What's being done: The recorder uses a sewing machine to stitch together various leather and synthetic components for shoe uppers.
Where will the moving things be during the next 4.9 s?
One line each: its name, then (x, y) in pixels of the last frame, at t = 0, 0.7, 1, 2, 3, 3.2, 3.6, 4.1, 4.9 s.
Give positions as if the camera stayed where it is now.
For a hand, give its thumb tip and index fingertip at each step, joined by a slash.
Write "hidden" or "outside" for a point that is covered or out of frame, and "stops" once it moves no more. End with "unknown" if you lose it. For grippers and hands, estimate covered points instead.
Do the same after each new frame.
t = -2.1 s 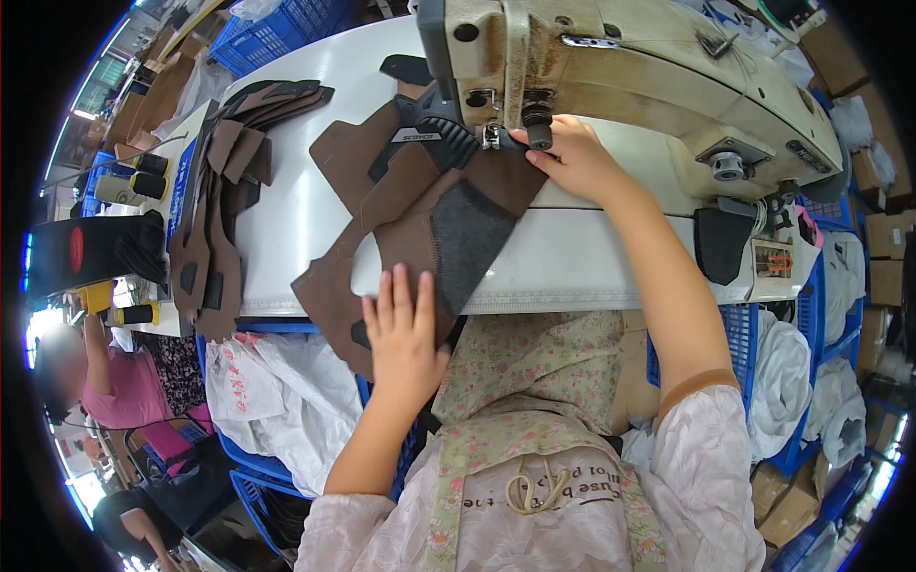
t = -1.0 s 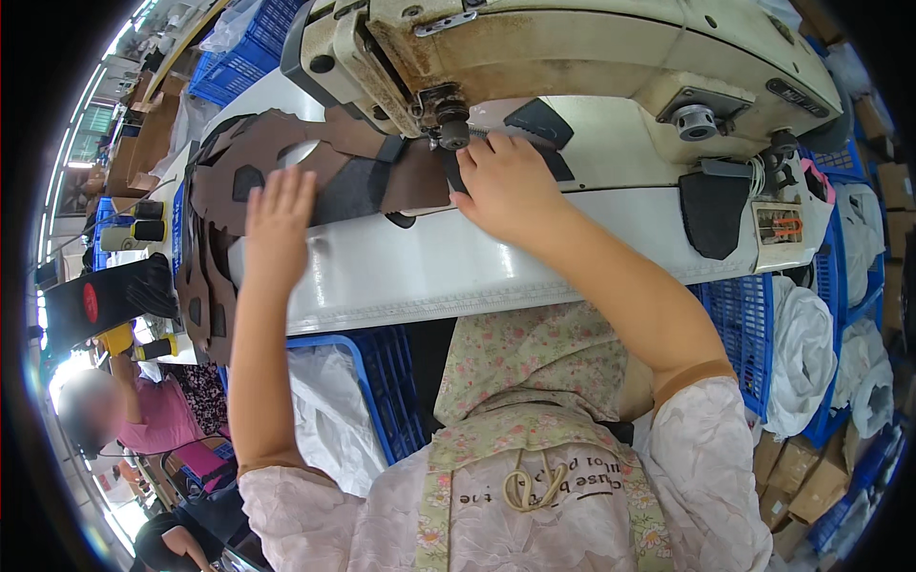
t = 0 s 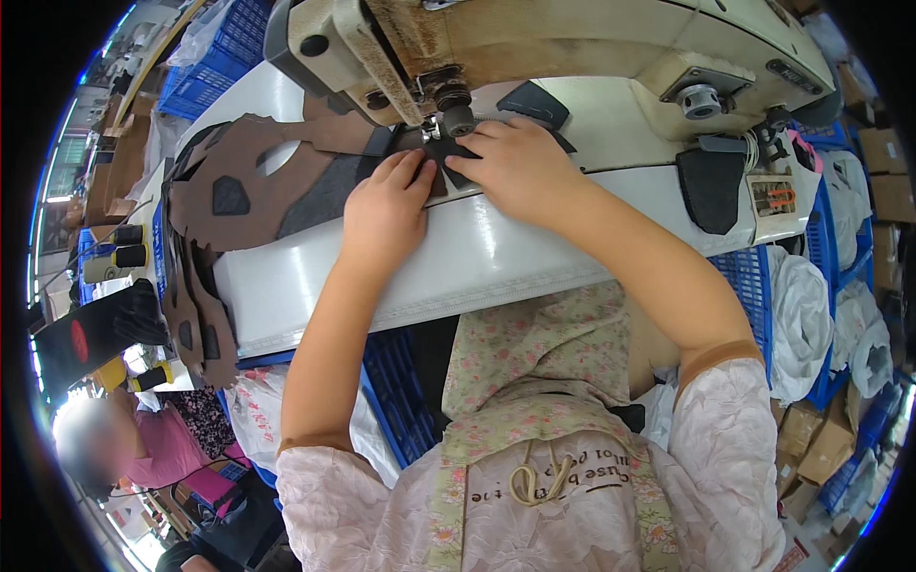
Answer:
brown and gray leather shoe upper: (343, 160) (341, 165) (338, 162) (338, 140) (330, 126) (332, 125) (329, 125) (323, 120) (323, 114)
left hand: (413, 197)/(429, 165) (419, 192)/(434, 162) (423, 185)/(435, 159) (393, 178)/(417, 149) (380, 164)/(408, 139) (386, 159)/(410, 138) (384, 162)/(410, 137) (399, 146)/(415, 129) (403, 135)/(414, 127)
right hand: (481, 177)/(457, 161) (487, 172)/(457, 157) (486, 167)/(457, 152) (488, 167)/(463, 155) (468, 163)/(474, 157) (464, 159)/(467, 154) (468, 157)/(464, 150) (460, 145)/(463, 140) (462, 141)/(455, 133)

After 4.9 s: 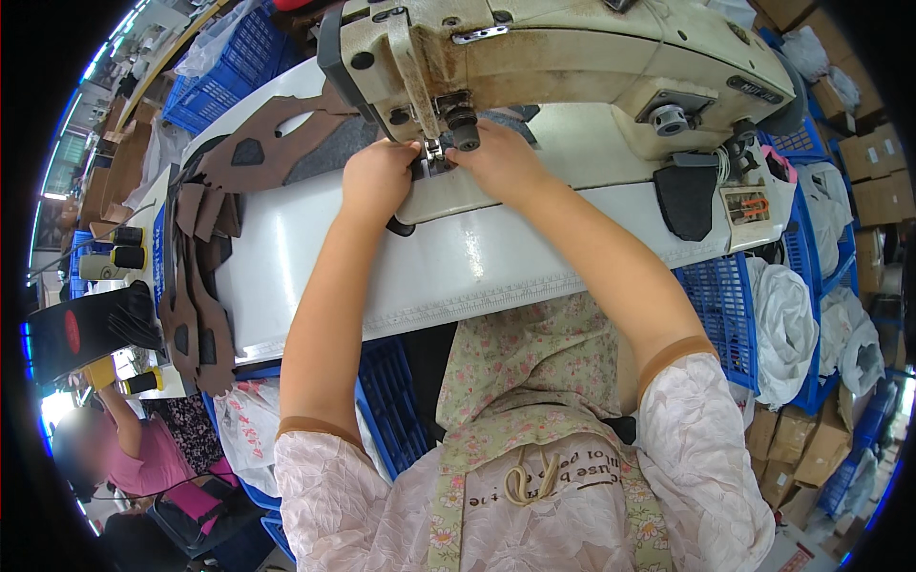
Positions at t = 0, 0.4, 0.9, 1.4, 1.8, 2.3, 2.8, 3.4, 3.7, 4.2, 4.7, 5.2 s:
brown and gray leather shoe upper: (335, 132) (330, 132) (332, 131) (332, 130) (331, 132) (310, 148) (317, 140) (321, 146) (308, 145) (313, 143) (322, 120) (315, 120)
orange thread snips: (750, 209) (750, 209) (750, 209) (750, 209) (750, 209) (750, 209) (750, 209) (750, 209) (739, 206) (772, 212) (376, 201) (413, 188)
left hand: (407, 156)/(417, 150) (409, 158)/(422, 148) (408, 158)/(422, 147) (406, 160)/(421, 147) (407, 157)/(418, 147) (386, 164)/(402, 146) (388, 165)/(405, 145) (381, 168)/(400, 143) (378, 164)/(385, 149) (388, 162)/(398, 142) (417, 158)/(411, 144) (417, 144)/(418, 127)
right hand: (461, 163)/(454, 156) (461, 163)/(454, 158) (461, 162)/(460, 159) (464, 162)/(459, 158) (464, 164)/(446, 156) (706, 181)/(704, 162) (787, 81)/(791, 81) (792, 118)/(792, 111) (750, 205)/(745, 190) (767, 196)/(768, 192) (350, 218)/(421, 116) (405, 180)/(412, 146)

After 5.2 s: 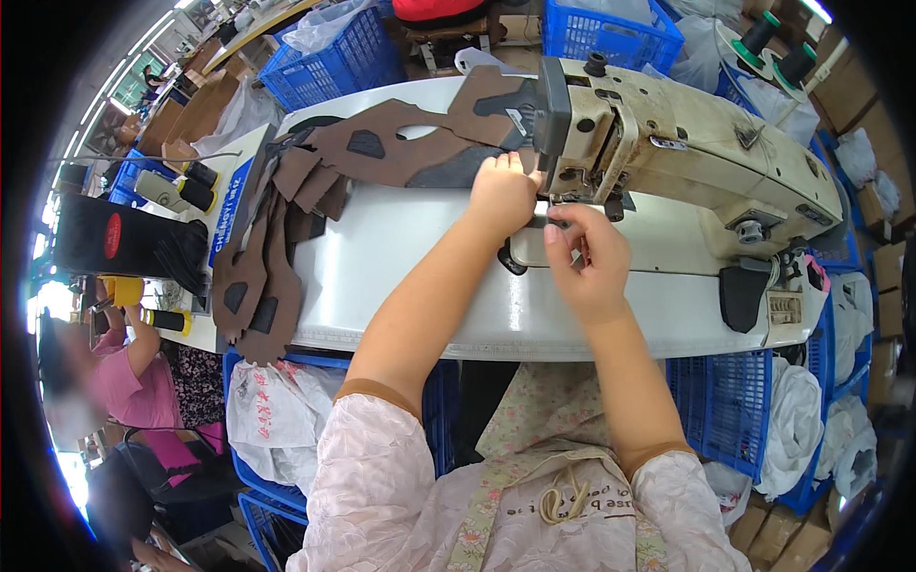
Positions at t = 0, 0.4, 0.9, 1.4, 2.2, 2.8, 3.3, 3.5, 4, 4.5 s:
brown and gray leather shoe upper: (444, 139) (432, 124) (431, 123) (430, 121) (430, 123) (430, 123) (431, 124) (429, 123) (431, 125) (425, 108)
orange thread snips: (570, 239) (516, 267) (509, 194) (511, 189) (496, 210) (503, 203) (516, 204) (514, 197) (512, 192) (542, 340)
left hand: (529, 193)/(531, 178) (494, 165)/(502, 138) (482, 157)/(496, 127) (481, 160)/(495, 129) (494, 173)/(492, 175) (498, 173)/(492, 177) (482, 174)/(495, 145) (476, 170)/(496, 139) (473, 166)/(493, 142) (512, 97)/(519, 90)
right hand: (545, 227)/(562, 201) (510, 280)/(508, 247) (521, 170)/(501, 174) (524, 163)/(507, 169) (512, 181)/(491, 188) (516, 179)/(494, 190) (529, 179)/(502, 182) (526, 171)/(502, 174) (522, 165)/(503, 170) (532, 319)/(505, 325)

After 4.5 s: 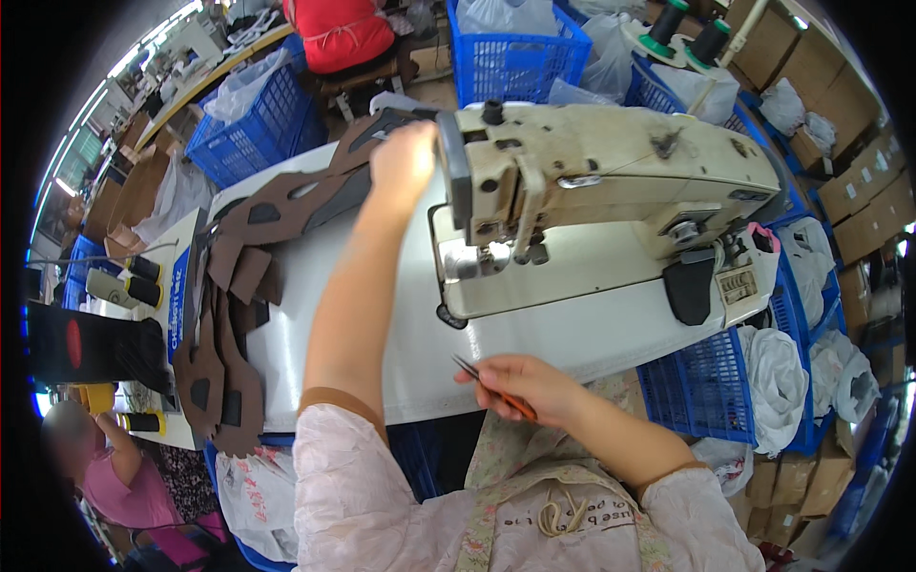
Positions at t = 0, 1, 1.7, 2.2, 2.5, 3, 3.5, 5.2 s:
brown and gray leather shoe upper: (341, 174) (292, 464) (332, 533) (337, 543) (340, 550) (342, 550) (341, 554) (329, 557)
orange thread snips: (495, 389) (485, 475) (435, 480) (427, 529) (443, 530) (452, 507) (445, 514) (448, 530)
left hand: (424, 147)/(430, 137) (220, 504)/(186, 448) (255, 535)/(228, 498) (261, 534)/(234, 497) (263, 538)/(235, 501) (265, 546)/(234, 510) (258, 552)/(229, 517) (260, 564)/(230, 524)
right hand: (481, 370)/(458, 379) (499, 514)/(457, 442) (379, 525)/(365, 435) outside/(377, 494) outside/(398, 496) (407, 542)/(400, 488) (419, 539)/(432, 490) (399, 562)/(386, 516)

